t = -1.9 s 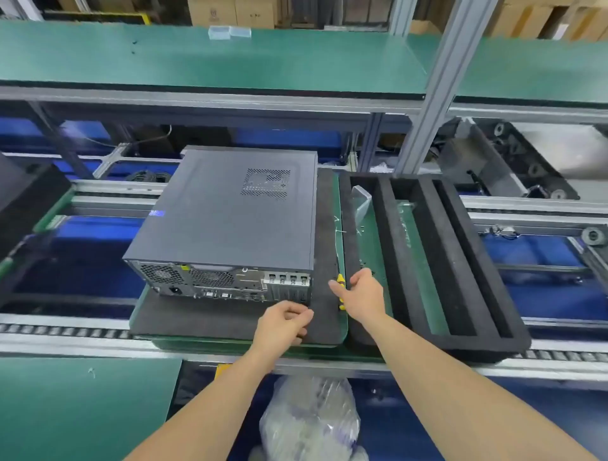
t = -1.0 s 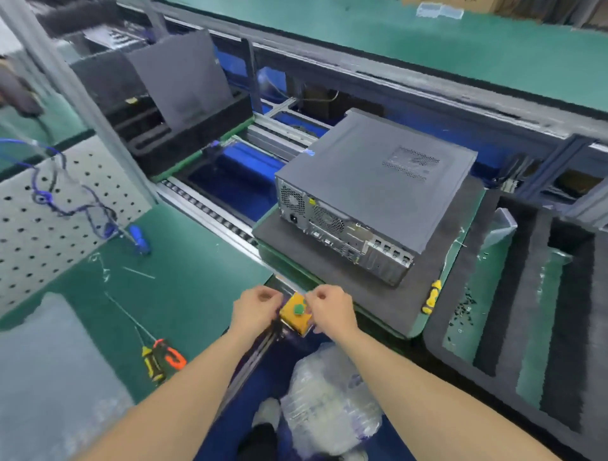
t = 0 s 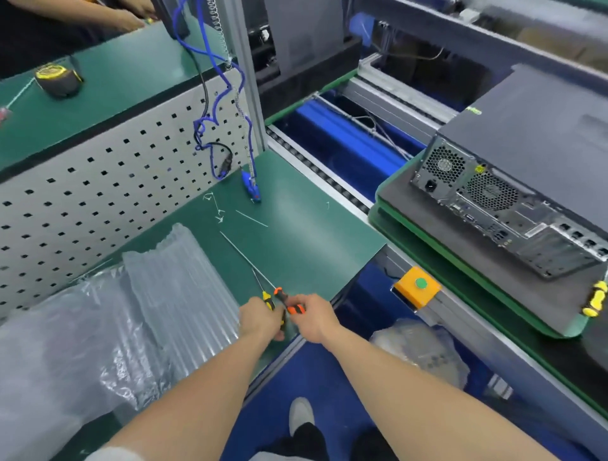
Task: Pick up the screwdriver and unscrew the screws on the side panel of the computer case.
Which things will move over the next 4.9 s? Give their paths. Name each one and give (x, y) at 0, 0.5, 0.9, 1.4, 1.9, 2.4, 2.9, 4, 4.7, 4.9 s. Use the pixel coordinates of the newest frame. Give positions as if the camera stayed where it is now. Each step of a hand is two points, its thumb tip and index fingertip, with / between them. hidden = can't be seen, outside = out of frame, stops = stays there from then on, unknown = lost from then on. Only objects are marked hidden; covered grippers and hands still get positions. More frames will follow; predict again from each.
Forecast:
small yellow screwdriver: (599, 293) (599, 293) (599, 293) (599, 293) (599, 293) (599, 293) outside (300, 285) (296, 278) (296, 278)
yellow and black screwdriver: (267, 298) (270, 300) (314, 278) (525, 234) outside (575, 287) (576, 287) (566, 290) stops
long orange-handled screwdriver: (276, 289) (279, 296) (324, 270) (544, 226) outside (587, 286) stops
left hand: (276, 305)/(269, 316) (282, 309)/(287, 311) (330, 282)/(329, 283) (539, 245)/(539, 245) outside (570, 294)/(556, 287) (563, 283)/(556, 284) (281, 288)/(283, 306) (300, 269)/(294, 272) (374, 243)/(372, 248)
right hand: (294, 312)/(286, 304) (286, 316)/(286, 313) (325, 306)/(327, 288) (524, 270)/(541, 243) outside (578, 300)/(583, 296) (601, 300)/(598, 315) (311, 312)/(306, 300) (342, 283)/(335, 280) (387, 265)/(380, 259)

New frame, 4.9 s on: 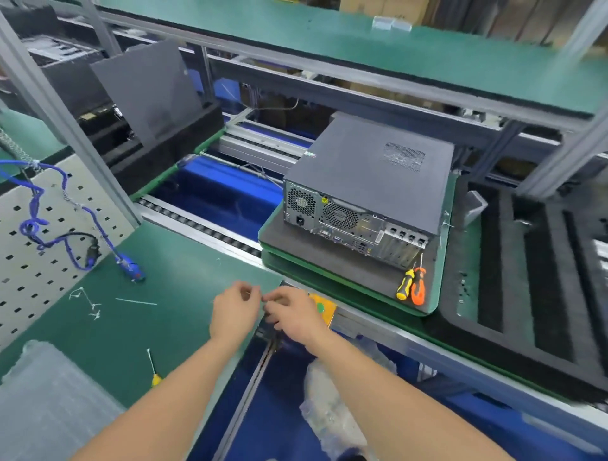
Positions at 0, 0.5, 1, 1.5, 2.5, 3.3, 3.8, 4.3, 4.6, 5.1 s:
yellow and black screwdriver: (409, 278) (411, 274) (413, 272) (409, 273) (414, 280) (404, 273) (404, 270) (401, 267) (401, 266) (407, 273)
left hand: (256, 289)/(256, 295) (385, 260)/(388, 265) (398, 268)/(403, 272) (395, 277)/(398, 285) (411, 248)/(420, 249) (404, 244)/(414, 241) (402, 242)/(414, 241) (400, 243)/(415, 241) (399, 243)/(415, 242) (411, 244)/(424, 245)
right hand: (270, 307)/(264, 303) (406, 273)/(411, 277) (393, 282)/(413, 281) (399, 282)/(407, 290) (418, 276)/(395, 285) (406, 271)/(386, 277) (401, 265)/(387, 271) (391, 268)/(392, 274) (389, 262)/(388, 268) (409, 267)/(391, 270)

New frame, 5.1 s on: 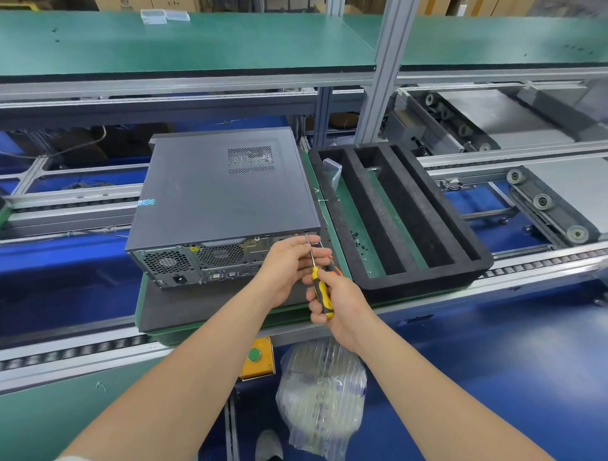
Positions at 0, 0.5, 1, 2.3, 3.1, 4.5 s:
yellow and black screwdriver: (317, 278) (322, 274) (321, 270) (327, 264) (319, 271) (319, 273)
right hand: (316, 272)/(302, 284) (321, 268)/(308, 281) (319, 266)/(310, 278) (325, 268)/(333, 269) (302, 270)/(310, 276) (304, 274)/(314, 275)

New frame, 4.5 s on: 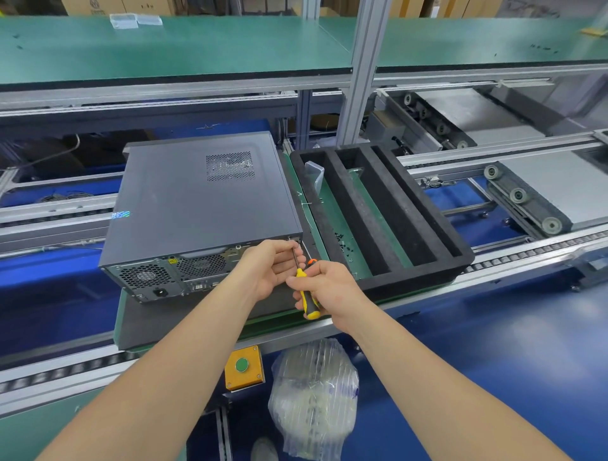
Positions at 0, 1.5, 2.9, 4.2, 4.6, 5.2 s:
yellow and black screwdriver: (302, 278) (303, 302) (173, 310) (159, 309) stops
left hand: (295, 246)/(299, 248) (278, 253)/(287, 249) (164, 270)/(176, 260) (169, 269)/(178, 266) (166, 271)/(181, 264) (167, 269)/(172, 270)
right hand: (287, 281)/(298, 281) (287, 291)/(288, 295) (167, 297)/(153, 307) (148, 326)/(140, 337) (131, 333)/(171, 316) (145, 311)/(131, 330)

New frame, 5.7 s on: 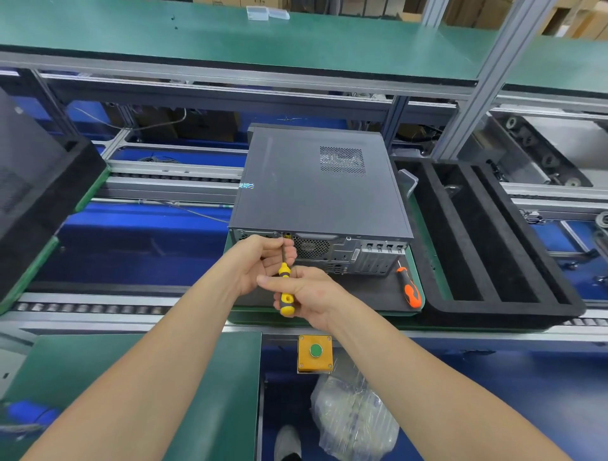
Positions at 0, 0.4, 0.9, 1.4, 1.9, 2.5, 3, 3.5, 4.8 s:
yellow and black screwdriver: (285, 275) (289, 274) (283, 277) (286, 276) (283, 279) (288, 275) (291, 278) (288, 273) (438, 281)
left hand: (282, 243)/(292, 246) (293, 245)/(291, 252) (282, 248)/(292, 248) (286, 240)/(290, 245) (286, 245)/(291, 244) (289, 238)/(292, 243) (284, 243)/(294, 240) (285, 235)/(294, 239) (392, 297)/(419, 285)
right hand: (255, 285)/(270, 281) (261, 269)/(271, 284) (271, 283)/(263, 283) (249, 285)/(259, 282) (277, 283)/(259, 285) (254, 276)/(266, 286) (281, 276)/(261, 278) (262, 267)/(271, 275) (413, 252)/(410, 267)

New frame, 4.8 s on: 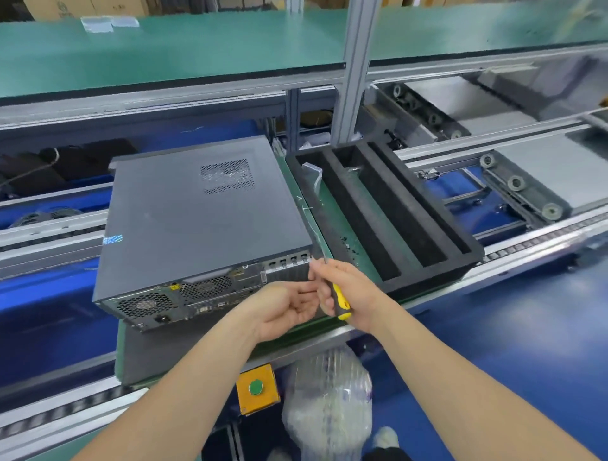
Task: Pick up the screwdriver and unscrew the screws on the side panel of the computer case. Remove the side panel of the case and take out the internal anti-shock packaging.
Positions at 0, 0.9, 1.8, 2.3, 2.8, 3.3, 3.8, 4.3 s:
yellow and black screwdriver: (335, 289) (406, 201) (389, 208) (358, 179) (348, 257) (335, 265) stops
left hand: (305, 312)/(328, 290) (385, 204)/(390, 204) (382, 190)/(382, 196) (360, 166)/(364, 174) (342, 230)/(350, 236) (313, 281)/(322, 284) (275, 265)/(278, 265) (212, 236)/(202, 217)
right hand: (307, 263)/(310, 279) (397, 205)/(390, 201) (385, 211)/(374, 206) (356, 159)/(340, 171) (343, 246)/(340, 253) (333, 262)/(336, 260) (315, 198)/(310, 200) (203, 270)/(197, 292)

